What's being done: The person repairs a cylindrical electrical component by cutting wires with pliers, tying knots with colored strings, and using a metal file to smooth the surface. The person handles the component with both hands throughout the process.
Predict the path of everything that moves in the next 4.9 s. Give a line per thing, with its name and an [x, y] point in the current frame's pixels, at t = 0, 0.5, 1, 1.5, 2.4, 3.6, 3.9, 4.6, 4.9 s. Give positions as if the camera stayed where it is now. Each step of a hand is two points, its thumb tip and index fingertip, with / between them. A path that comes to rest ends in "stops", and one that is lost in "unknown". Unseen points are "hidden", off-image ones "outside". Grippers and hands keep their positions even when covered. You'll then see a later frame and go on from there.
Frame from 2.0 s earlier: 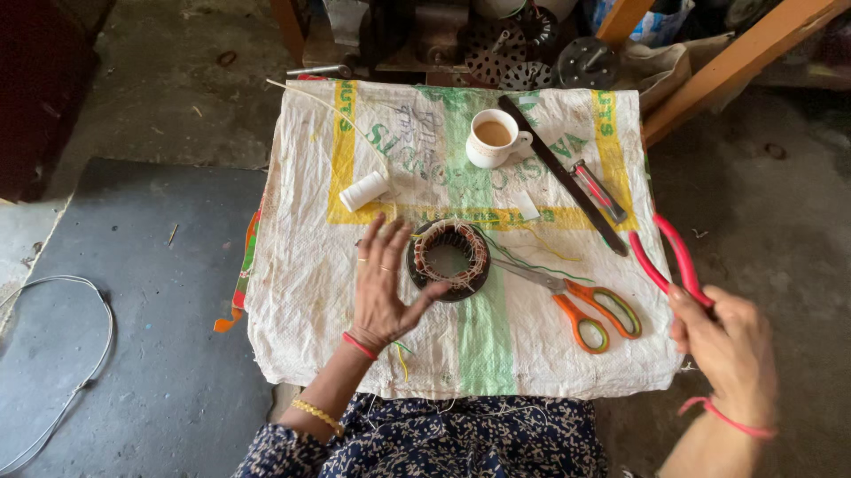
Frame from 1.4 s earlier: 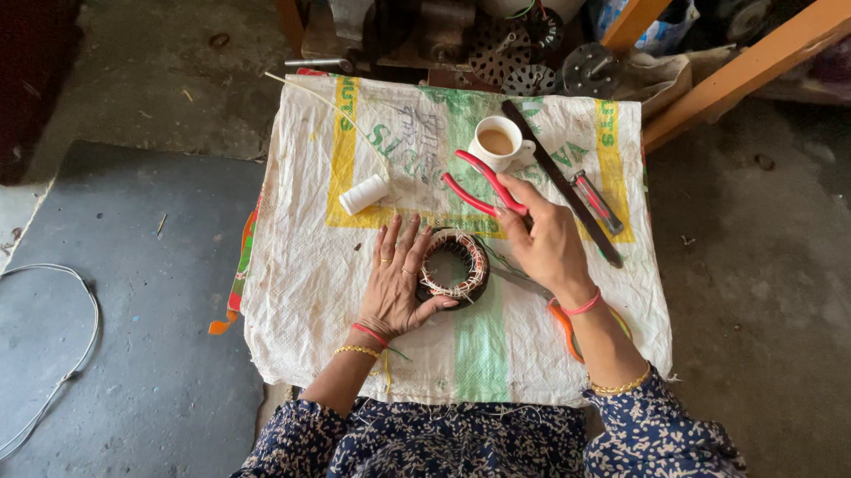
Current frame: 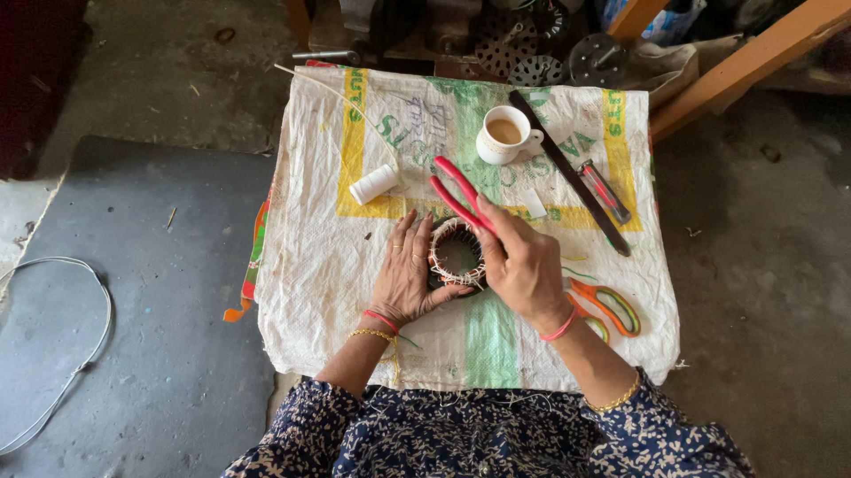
red-handled cutting pliers: [465, 202] [447, 227] [436, 229] [548, 228] [453, 265] [491, 283] [476, 286] [536, 266] [528, 255]
left hand: [470, 293]/[426, 213] [470, 291]/[417, 213] [467, 287]/[425, 215] [472, 296]/[417, 208] [469, 305]/[427, 212] [471, 307]/[452, 226] [472, 305]/[451, 227] [458, 274]/[453, 245] [458, 275]/[452, 244]
right hand: [477, 229]/[475, 198] [466, 253]/[463, 219] [455, 258]/[455, 226] [546, 259]/[553, 241] [479, 302]/[478, 272] [504, 304]/[514, 288] [496, 305]/[505, 290] [537, 285]/[547, 280] [541, 282]/[553, 273]

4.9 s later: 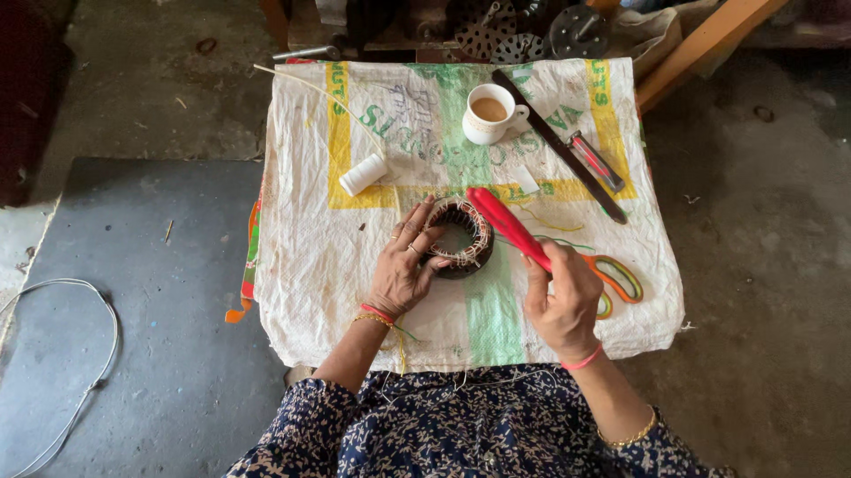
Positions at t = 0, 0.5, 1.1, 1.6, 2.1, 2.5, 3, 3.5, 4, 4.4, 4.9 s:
red-handled cutting pliers: [516, 232] [495, 222] [536, 217] [526, 223] [548, 203] [553, 214] stops
left hand: [451, 260]/[441, 230] [452, 261]/[441, 230] [453, 264]/[434, 211] [428, 236]/[401, 209] [444, 227]/[428, 208] [439, 228]/[427, 209] [436, 225]/[428, 216] [440, 221]/[427, 206] [346, 203]/[362, 209] [363, 203]/[367, 212] [446, 239]/[435, 208]
right hand: [531, 258]/[542, 248] [519, 238]/[528, 227] [537, 232]/[545, 234] [535, 236]/[548, 226] [553, 213]/[567, 199] [469, 226]/[488, 207] [470, 224]/[484, 222] [470, 220]/[489, 218] [509, 222]/[501, 205] [483, 249]/[493, 203] [451, 268]/[474, 206]

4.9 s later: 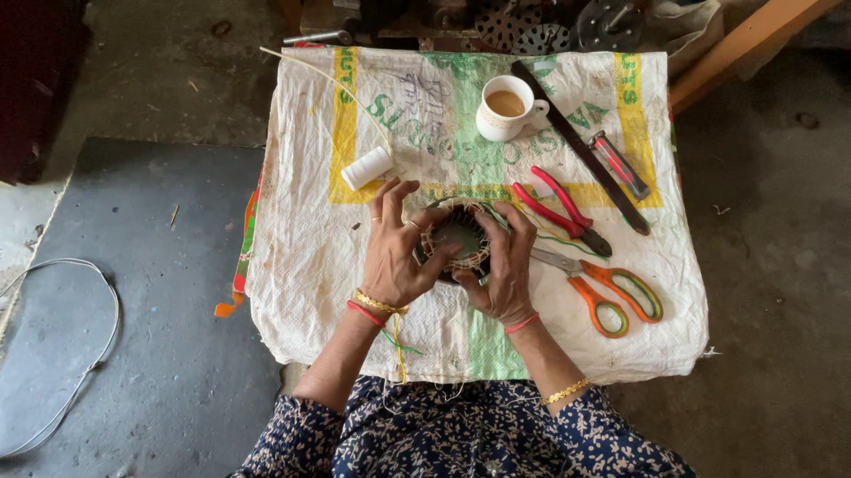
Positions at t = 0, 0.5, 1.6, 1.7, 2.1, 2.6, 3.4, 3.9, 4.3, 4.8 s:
left hand: [451, 245]/[441, 211] [436, 224]/[428, 219] [372, 235]/[358, 198] [432, 269]/[425, 231] [468, 273]/[473, 254] [468, 275]/[474, 267] [466, 276]/[455, 252] [254, 210]/[246, 208] [381, 200]/[374, 194] [471, 204]/[466, 198]
right hand: [454, 278]/[482, 212] [459, 270]/[484, 211] [506, 250]/[516, 210] [505, 250]/[513, 211] [516, 244]/[519, 213] stops

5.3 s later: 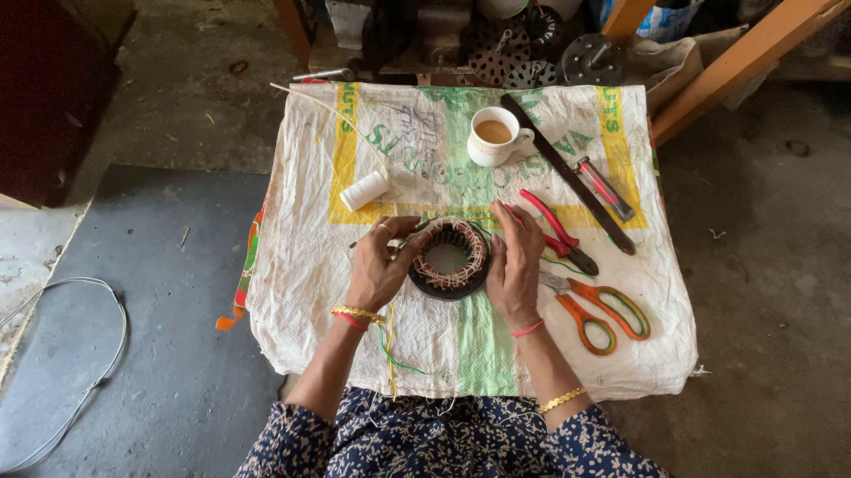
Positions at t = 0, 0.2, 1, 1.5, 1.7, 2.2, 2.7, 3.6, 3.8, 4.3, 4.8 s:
left hand: [419, 234]/[414, 218] [404, 256]/[399, 240] [330, 283]/[339, 288] [311, 234]/[339, 220] [401, 248]/[404, 238] [442, 265]/[450, 246] [432, 250]/[438, 230] [463, 241]/[465, 237] [464, 243]/[463, 238] stops
right hand: [496, 236]/[497, 207] [494, 235]/[488, 212] [563, 250]/[556, 231] [574, 247]/[549, 228] [521, 250]/[513, 237] [471, 238]/[480, 231] [462, 248]/[465, 246] [466, 228]/[472, 221] [475, 224]/[478, 224] [499, 206]/[496, 207] [478, 228]/[489, 230]

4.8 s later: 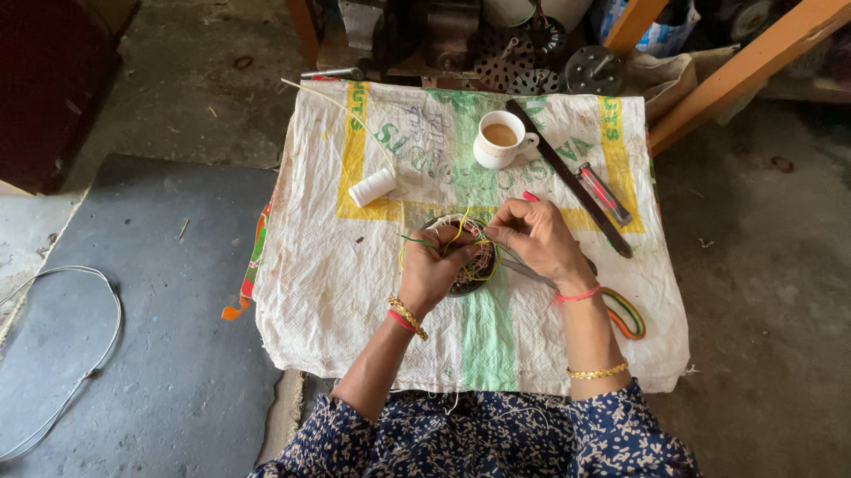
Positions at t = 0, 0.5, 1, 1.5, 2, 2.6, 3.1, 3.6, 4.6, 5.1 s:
right hand: [488, 232]/[499, 235] [506, 222]/[506, 234] [492, 243]/[493, 235] [489, 244]/[491, 238] [496, 230]/[503, 249] [495, 246]/[498, 240] [501, 227]/[500, 243] [483, 252]/[490, 240] [493, 248]/[497, 261] [483, 254]/[488, 248]

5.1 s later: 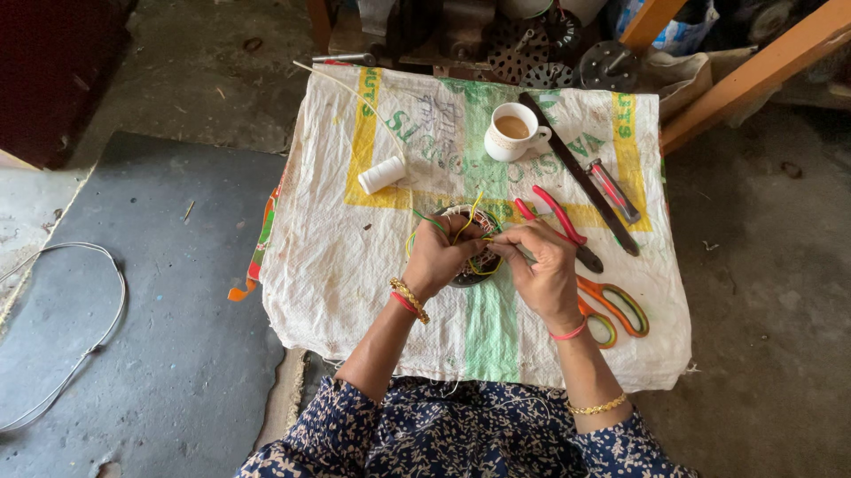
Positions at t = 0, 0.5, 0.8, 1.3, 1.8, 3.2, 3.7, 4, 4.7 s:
left hand: [480, 246]/[481, 241] [482, 247]/[480, 243] [484, 249]/[482, 243] [485, 255]/[485, 245] [492, 265]/[484, 257] [482, 236]/[495, 234] stops
right hand: [494, 243]/[500, 236] [501, 241]/[505, 243] [510, 233]/[511, 243] [498, 207]/[495, 199] [499, 217]/[504, 217] [510, 207]/[505, 192] [495, 220]/[499, 215] [495, 219]/[506, 234] [498, 226]/[497, 211]

